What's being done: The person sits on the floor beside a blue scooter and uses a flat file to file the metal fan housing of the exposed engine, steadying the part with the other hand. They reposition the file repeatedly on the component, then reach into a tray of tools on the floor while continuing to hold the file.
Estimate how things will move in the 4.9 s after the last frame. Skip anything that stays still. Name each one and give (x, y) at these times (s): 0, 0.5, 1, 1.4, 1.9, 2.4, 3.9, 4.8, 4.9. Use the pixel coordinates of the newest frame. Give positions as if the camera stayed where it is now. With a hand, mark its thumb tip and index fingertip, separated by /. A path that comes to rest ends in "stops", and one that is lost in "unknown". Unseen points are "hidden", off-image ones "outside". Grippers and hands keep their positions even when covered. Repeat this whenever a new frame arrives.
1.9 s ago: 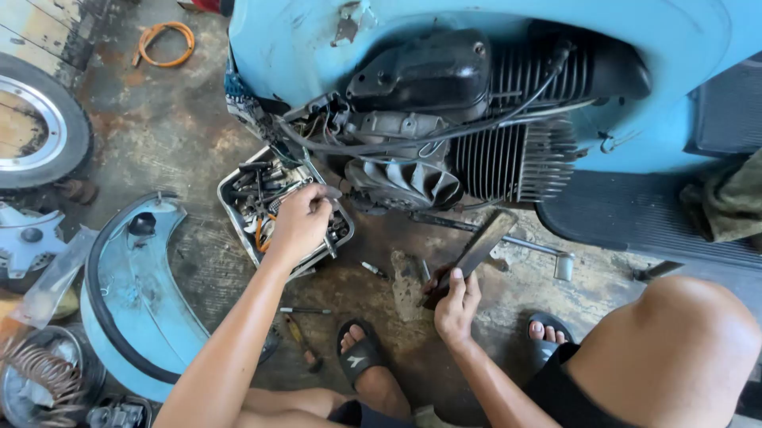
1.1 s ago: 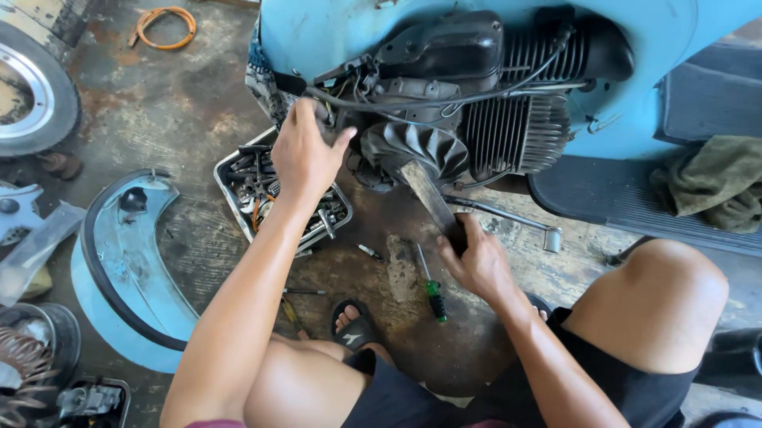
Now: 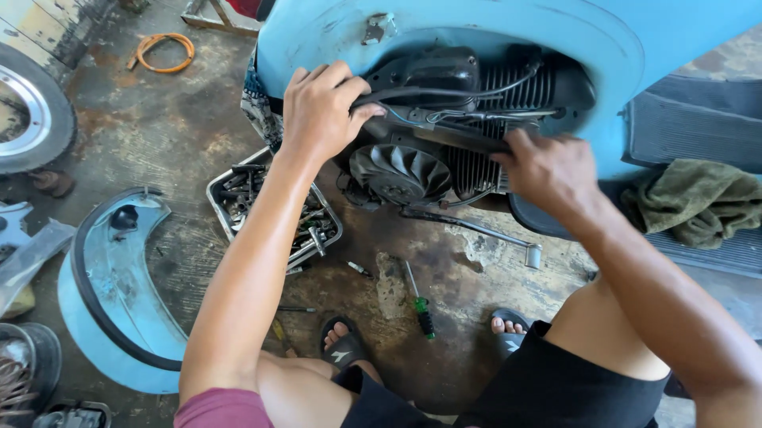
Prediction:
flat wooden-handled wire brush: (472, 141) (455, 136) (462, 138) (453, 137) (451, 140) (460, 140) (438, 141) (421, 138) (437, 143)
black cable bundle: (429, 93) (421, 79) (418, 85) (421, 88) (418, 83) (413, 85) (413, 78) stops
left hand: (383, 107)/(364, 90) (375, 96)/(357, 86) (374, 101)/(357, 92) (376, 103)/(358, 94) (370, 100)/(353, 89) (370, 100)/(348, 90) (361, 96)/(348, 86) stops
right hand: (502, 144)/(523, 150) (478, 139)/(496, 148) (495, 137)/(517, 151) (481, 139)/(506, 137) (486, 148)/(495, 147) (491, 144)/(506, 144) (456, 141)/(480, 150) (446, 133)/(467, 144) (467, 138)/(487, 153)

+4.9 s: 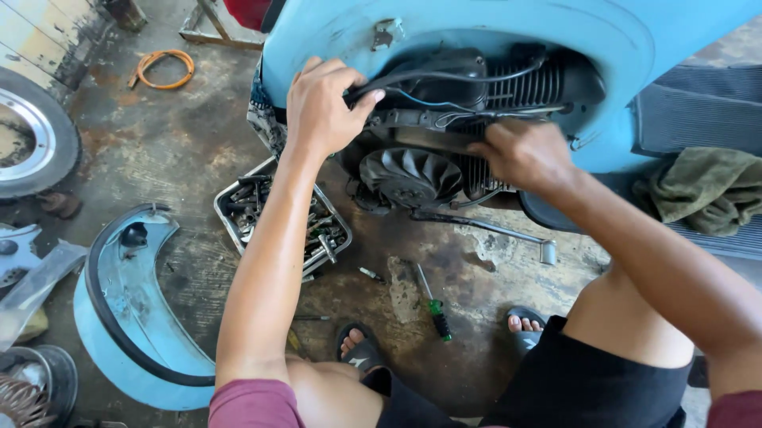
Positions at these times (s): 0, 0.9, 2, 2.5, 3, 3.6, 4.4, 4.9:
flat wooden-handled wire brush: (450, 143) (517, 141) (530, 155) (526, 146) (503, 154) (502, 154) (498, 160) (497, 161)
black cable bundle: (421, 75) (427, 78) (426, 89) (432, 83) stops
left hand: (373, 94)/(359, 86) (380, 99)/(363, 91) (369, 106)/(357, 103) (374, 104)/(356, 101) (379, 109)/(365, 99) stops
right hand: (480, 137)/(501, 150) (545, 142)/(571, 146) (559, 158)/(585, 152) (553, 152)/(575, 139) (527, 180)/(538, 150) (527, 175)/(534, 149) (523, 184)/(530, 152) (527, 187)/(530, 159)

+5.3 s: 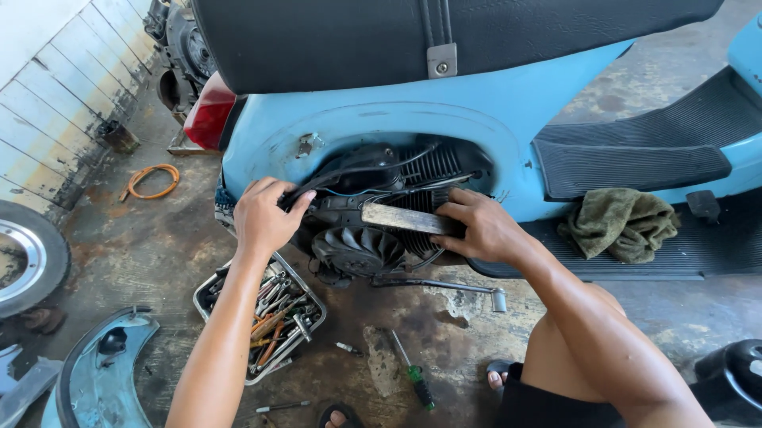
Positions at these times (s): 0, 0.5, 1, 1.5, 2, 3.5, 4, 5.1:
flat wooden-handled wire brush: (413, 221) (414, 218) (412, 218) (414, 218) (413, 218) (412, 219) (414, 219) (511, 142)
black cable bundle: (350, 171) (351, 177) (350, 182) (353, 182) (354, 182) (354, 186) (360, 192) (345, 205)
left hand: (309, 198)/(295, 193) (312, 200)/(297, 191) (309, 203)/(294, 191) (312, 205)/(295, 191) (310, 202)/(296, 190) (315, 206)/(301, 193) (318, 210)/(304, 194) (285, 206)/(284, 194)
right hand: (438, 239)/(439, 216) (437, 240)/(438, 215) (436, 241)/(439, 215) (437, 239)/(438, 215) (436, 240)/(438, 215) (435, 238)/(437, 214) (435, 242)/(439, 217) (515, 175)/(473, 179)

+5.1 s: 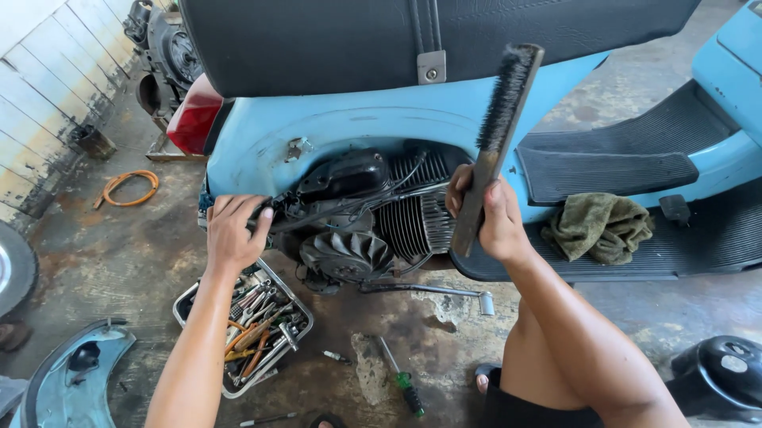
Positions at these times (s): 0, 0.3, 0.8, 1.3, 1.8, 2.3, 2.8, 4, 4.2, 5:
flat wooden-handled wire brush: (494, 149) (411, 188) (392, 226) (393, 210) (401, 242) (398, 241) (398, 241) (359, 210) (367, 211) (359, 210)
black cable bundle: (331, 210) (330, 214) (327, 216) (321, 194) (325, 182) (326, 179) (325, 175) (333, 191) (329, 185) (326, 175)
left hand: (270, 211)/(268, 199) (269, 208)/(266, 196) (289, 230)/(270, 224) (278, 207)/(268, 209) (284, 212)/(278, 202) (286, 198)/(278, 200) (284, 193)/(274, 198) (291, 204)/(270, 198) (287, 199)/(267, 195) (295, 195)/(276, 189)
right hand: (499, 180)/(459, 184) (425, 236)/(425, 221) (421, 250)/(423, 225) (427, 238)/(424, 208) (431, 252)/(432, 223) (431, 257)/(429, 225) (434, 259)/(426, 225) (399, 207)/(383, 196) (405, 209)/(391, 197) (395, 209)/(381, 194)

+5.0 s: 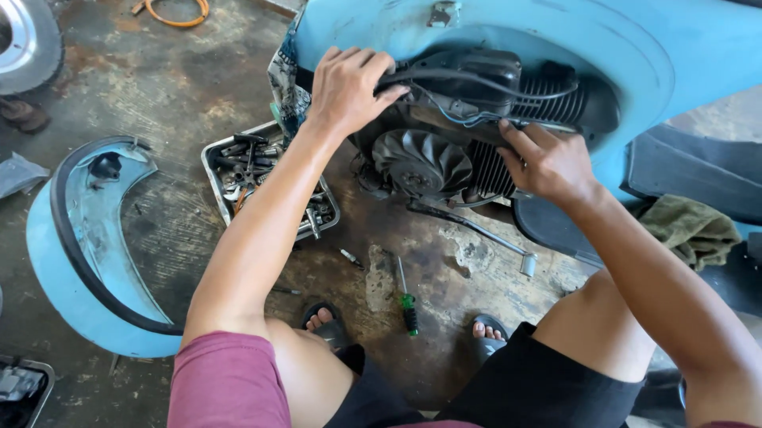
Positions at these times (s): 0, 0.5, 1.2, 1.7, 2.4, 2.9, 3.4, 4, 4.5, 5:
flat wooden-handled wire brush: (469, 128) (491, 140) (485, 148) (509, 156) (508, 157) (503, 157) (475, 132) (478, 132) (472, 138) (468, 138)
black cable bundle: (450, 74) (452, 73) (450, 85) (455, 98) (458, 108) (460, 105) (446, 94) (446, 98) stops
left hand: (403, 85)/(388, 68) (400, 83)/(387, 68) (400, 101)/(394, 64) (398, 105)/(391, 69) (398, 107)/(386, 62) (393, 107)/(384, 65) (384, 95)/(373, 63) stops
right hand: (510, 141)/(506, 118) (532, 156)/(530, 133) (525, 172)/(527, 151) (528, 175)/(534, 155) (524, 176)/(533, 152) (523, 175)/(531, 153) (508, 147)/(512, 134) (513, 134)/(512, 130) (514, 150)/(513, 136) (505, 156)/(507, 138)

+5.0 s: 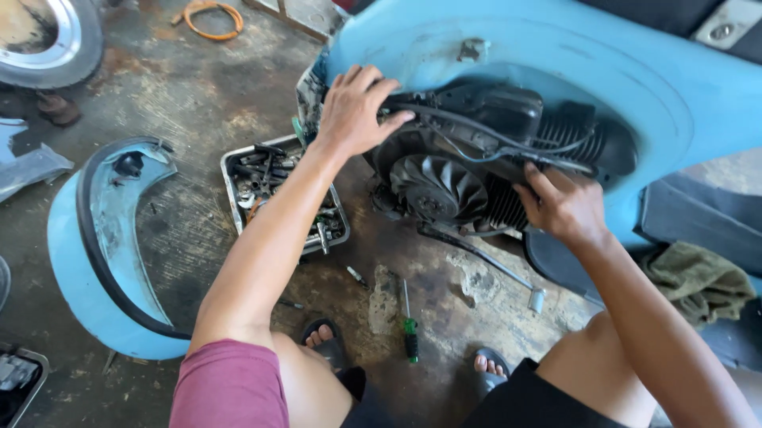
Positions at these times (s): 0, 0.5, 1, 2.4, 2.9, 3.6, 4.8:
flat wooden-handled wire brush: (489, 162) (503, 163) (516, 174) (530, 173) (497, 158) (489, 166) (502, 169)
black cable bundle: (464, 121) (469, 120) (468, 119) (473, 122) (473, 129) (486, 110) (486, 106)
left hand: (411, 110)/(398, 81) (414, 110)/(401, 83) (416, 106)/(399, 79) (413, 108)/(400, 81) (423, 135)/(420, 86) (435, 107)/(423, 78) (439, 107)/(422, 80)
right hand: (525, 182)/(529, 164) (530, 181)/(542, 161) (537, 193)/(550, 172) (551, 186)/(564, 165) (527, 173)/(534, 160) (522, 186)/(530, 170) (533, 189)/(545, 174)

